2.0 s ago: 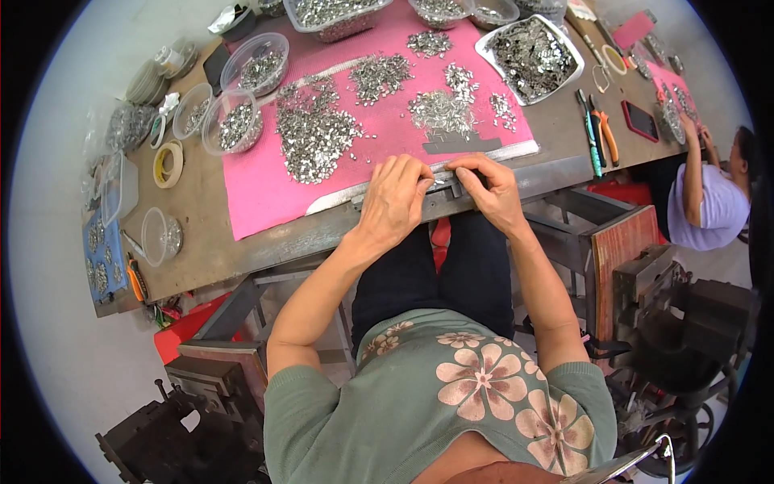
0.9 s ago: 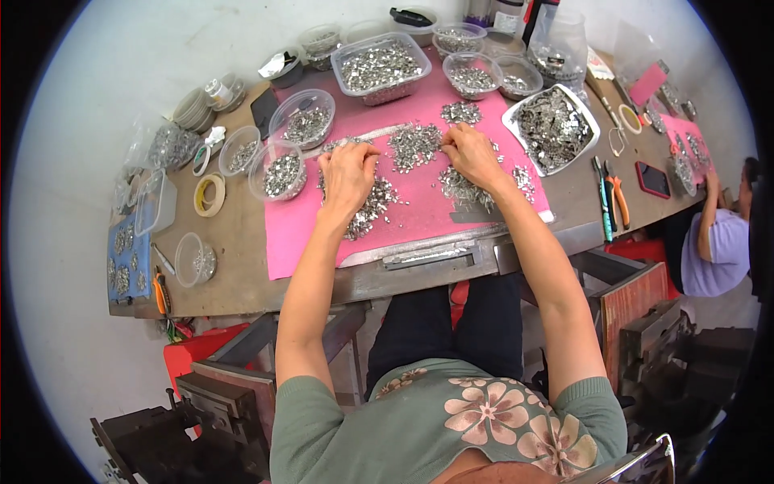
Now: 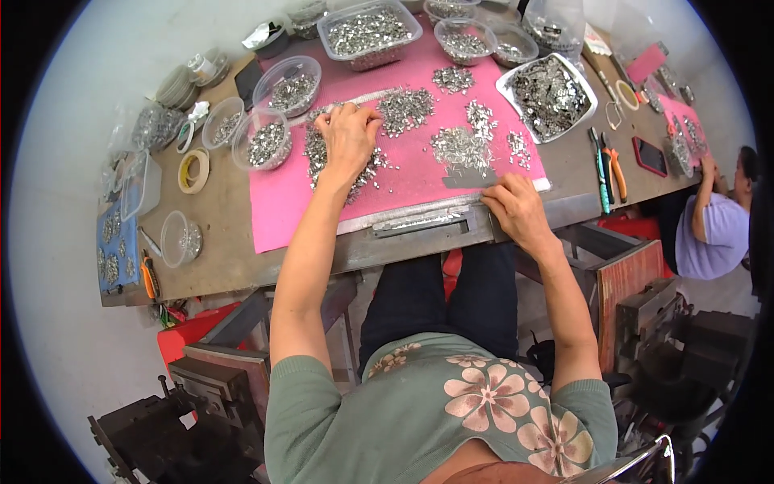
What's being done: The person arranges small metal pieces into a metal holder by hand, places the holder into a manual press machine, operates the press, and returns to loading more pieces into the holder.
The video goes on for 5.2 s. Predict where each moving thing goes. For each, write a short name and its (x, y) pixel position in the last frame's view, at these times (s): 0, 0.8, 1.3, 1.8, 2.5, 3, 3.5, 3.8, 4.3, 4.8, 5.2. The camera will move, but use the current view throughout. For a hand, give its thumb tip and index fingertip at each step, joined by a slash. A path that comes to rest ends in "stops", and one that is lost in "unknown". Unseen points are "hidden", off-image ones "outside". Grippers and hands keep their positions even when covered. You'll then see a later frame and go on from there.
left hand: (378, 121)/(375, 117) (420, 181)/(420, 177) (425, 186)/(423, 181) (420, 202)/(420, 198) (416, 194)/(417, 188) (433, 228)/(433, 201) (431, 228)/(433, 201) (434, 227)/(435, 204) (393, 189)/(391, 181) (393, 181)/(391, 179) (405, 201)/(400, 183)
right hand: (487, 197)/(491, 193) (451, 213)/(450, 209) (450, 219)/(449, 212) (455, 177)/(455, 174) (456, 180)/(456, 176) (456, 209)/(459, 207) (455, 212)/(457, 208) (454, 217)/(455, 209) (462, 171)/(461, 166) (461, 172)/(459, 168) (465, 210)/(463, 197)

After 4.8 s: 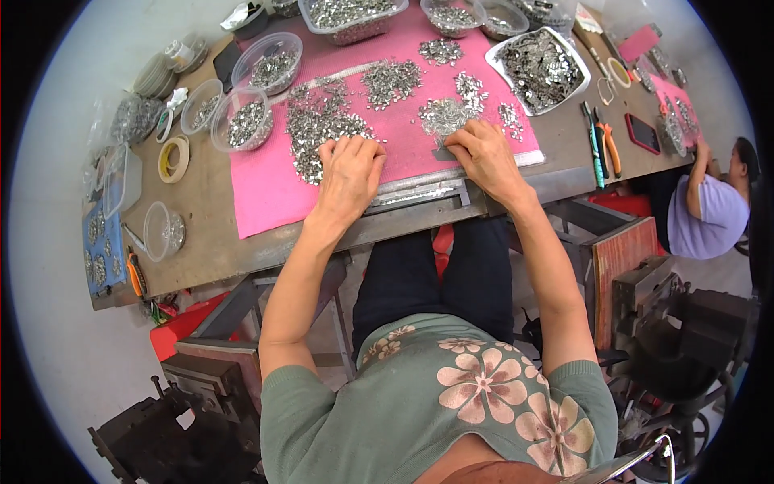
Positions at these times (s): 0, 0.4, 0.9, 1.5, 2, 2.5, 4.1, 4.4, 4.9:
long metal holder: (416, 196) (416, 196) (411, 223) (410, 213) (414, 198) (418, 200) (423, 196) (424, 195) (420, 203)
left hand: (382, 158)/(380, 156) (395, 178)/(390, 159) (406, 235)/(409, 212) (412, 225)/(412, 201) (418, 210)/(417, 185) (379, 170)/(377, 163) (423, 195)/(425, 190) (426, 196)/(425, 192) (428, 199)/(427, 193)
right hand: (452, 147)/(450, 143) (458, 186)/(456, 173) (444, 190)/(440, 184) (440, 193)/(443, 191) (444, 197)/(445, 189) (458, 176)/(456, 168) (448, 198)/(447, 191) (454, 194)/(450, 185) (448, 147)/(448, 142)

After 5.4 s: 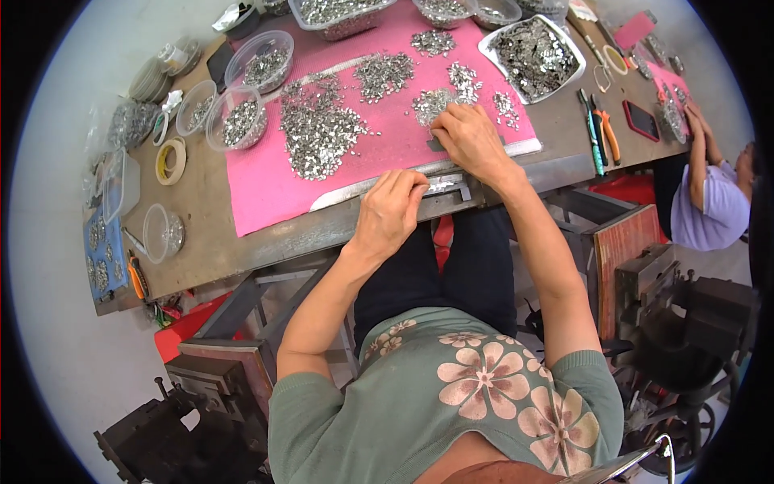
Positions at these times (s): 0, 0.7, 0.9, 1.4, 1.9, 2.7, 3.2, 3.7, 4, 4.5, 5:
left hand: (422, 189)/(420, 184) (422, 197)/(419, 180) (421, 197)/(416, 177) (430, 189)/(423, 173) (433, 158)/(429, 155) (416, 204)/(405, 180) (414, 201)/(408, 180) (416, 202)/(410, 182) (417, 200)/(409, 180) (437, 205)/(433, 203) (410, 205)/(403, 178)
right hand: (436, 130)/(437, 127) (442, 161)/(445, 156) (441, 180)/(443, 177) (444, 169)/(447, 167) (454, 145)/(456, 145) (441, 184)/(445, 179) (443, 185)/(445, 180) (447, 196)/(444, 186) (446, 185)/(446, 176) (445, 199)/(445, 190) (444, 182)/(446, 176)

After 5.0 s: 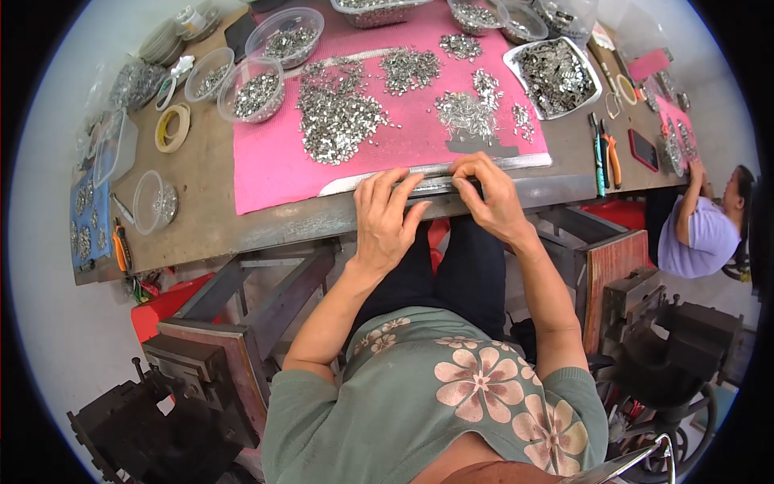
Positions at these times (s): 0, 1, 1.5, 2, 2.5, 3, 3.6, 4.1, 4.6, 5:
left hand: (420, 201)/(418, 173) (420, 201)/(420, 176) (373, 135)/(369, 129) (369, 142)/(366, 134) (369, 148)/(368, 143) (370, 147)/(368, 141) (370, 148)/(366, 143) (381, 141)/(379, 132) (386, 154)/(384, 149) (392, 158)/(389, 155)
right hand: (457, 183)/(460, 178) (455, 193)/(455, 187) (403, 125)/(402, 119) (393, 120)/(397, 113) (417, 146)/(419, 142) (417, 185)/(417, 181) (414, 193)/(412, 187) (424, 166)/(422, 160) (388, 85)/(384, 83) (352, 80)/(354, 77)

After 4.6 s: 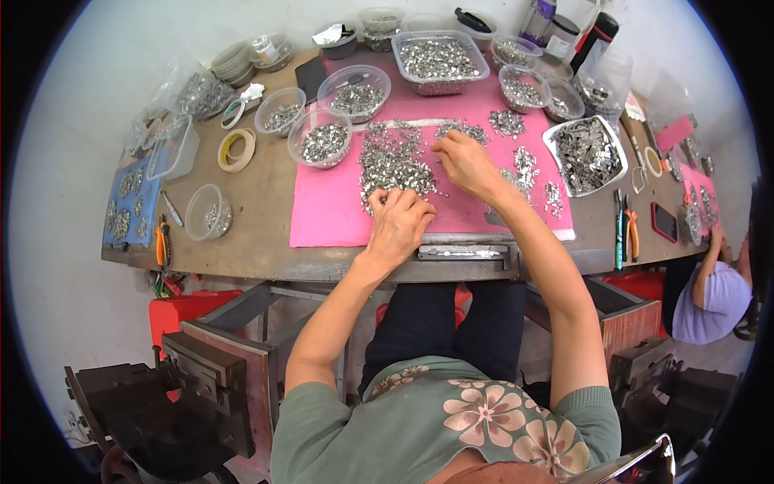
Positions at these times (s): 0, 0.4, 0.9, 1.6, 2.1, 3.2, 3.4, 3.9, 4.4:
pinch of small metal pieces: hidden hidden hidden hidden (390, 134) (405, 148) (442, 189) (437, 208) (437, 208)
left hand: (431, 216)/(430, 211) (435, 220)/(433, 217) (436, 248)/(437, 243) (436, 255)/(437, 248) (402, 156)/(404, 139) (405, 147)/(403, 144) (437, 183)/(437, 179) (423, 205)/(420, 199) (412, 222)/(412, 218)
right hand: (439, 153)/(436, 150) (408, 142)/(410, 140) (466, 220)/(470, 218) (469, 221)/(472, 217) (466, 225)/(470, 223) (461, 251)/(462, 248) stops

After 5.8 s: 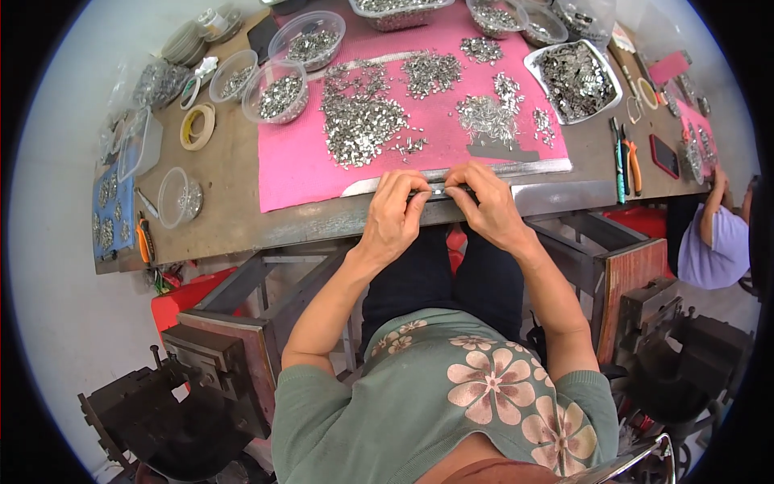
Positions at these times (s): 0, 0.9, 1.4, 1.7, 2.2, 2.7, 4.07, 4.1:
left hand: (422, 193)/(422, 188) (429, 198)/(429, 189) (408, 161)/(399, 155) (416, 162)/(414, 158) (434, 186)/(435, 181) (443, 195)/(443, 189) (426, 170)/(426, 167) (437, 179)/(437, 175)
right hand: (449, 190)/(453, 184) (448, 196)/(448, 190) (426, 142)/(429, 135) (446, 153)/(448, 149) (451, 157)/(449, 152) (462, 161)/(465, 157) (496, 170)/(494, 163) (498, 169)/(496, 162)

